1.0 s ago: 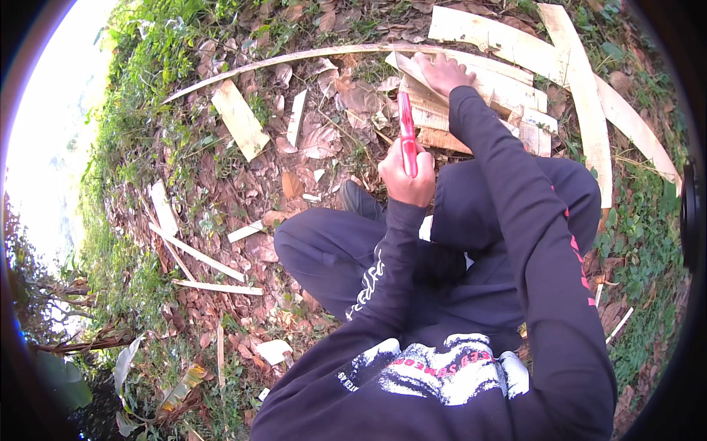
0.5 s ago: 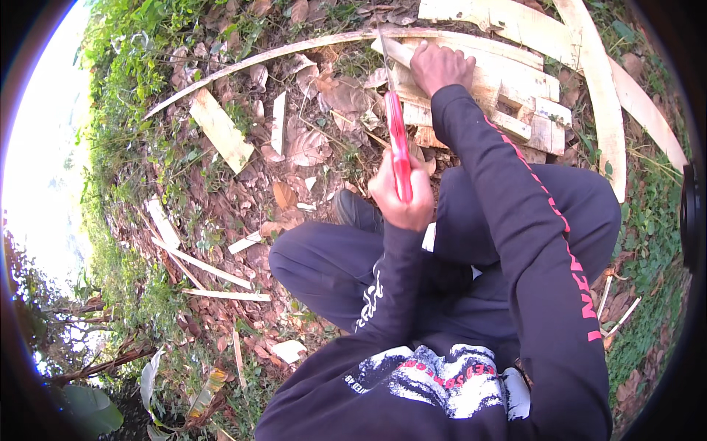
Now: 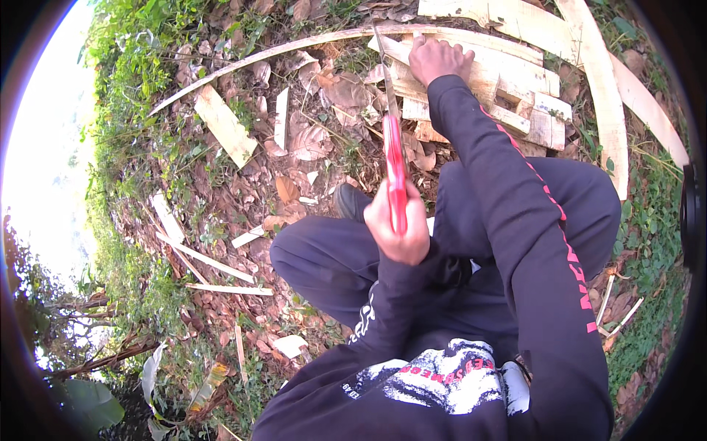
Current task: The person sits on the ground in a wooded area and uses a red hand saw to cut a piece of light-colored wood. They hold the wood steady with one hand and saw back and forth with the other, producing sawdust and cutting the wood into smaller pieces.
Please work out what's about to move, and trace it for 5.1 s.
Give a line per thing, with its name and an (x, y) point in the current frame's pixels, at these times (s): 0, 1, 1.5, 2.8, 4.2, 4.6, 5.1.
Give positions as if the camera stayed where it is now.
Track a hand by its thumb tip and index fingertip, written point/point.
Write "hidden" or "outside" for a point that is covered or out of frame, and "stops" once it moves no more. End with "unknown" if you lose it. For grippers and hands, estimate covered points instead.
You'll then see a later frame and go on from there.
red-handled hand saw: (392, 123) (386, 81) (352, 204) (335, 125) (361, 211) (363, 212) (376, 219)
narrow light-colored wood piece: (407, 55) (404, 49) (396, 69) (411, 79) (411, 79) (411, 79) (404, 84)
left hand: (407, 171)/(410, 161) (400, 127)/(402, 125) (363, 270)/(363, 266) (313, 149)/(315, 158) (368, 281)/(368, 273) (371, 283)/(373, 279) (388, 286)/(389, 279)
right hand: (421, 37)/(432, 54) (418, 35)/(429, 52) (406, 41)/(417, 37) (625, 212)/(625, 201) (441, 72)/(444, 49) (434, 80)/(436, 59) (402, 91)/(401, 62)

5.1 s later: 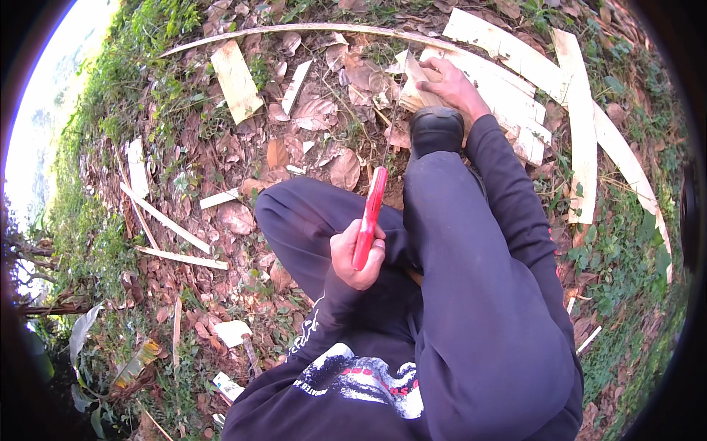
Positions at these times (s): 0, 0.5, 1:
red-handled hand saw: (381, 173) (380, 149) (397, 169)
left hand: (378, 243)/(380, 236) (389, 243)/(388, 218) (397, 247)/(401, 231)
right hand: (418, 85)/(422, 65) (417, 82)/(412, 62) (412, 68)/(418, 57)

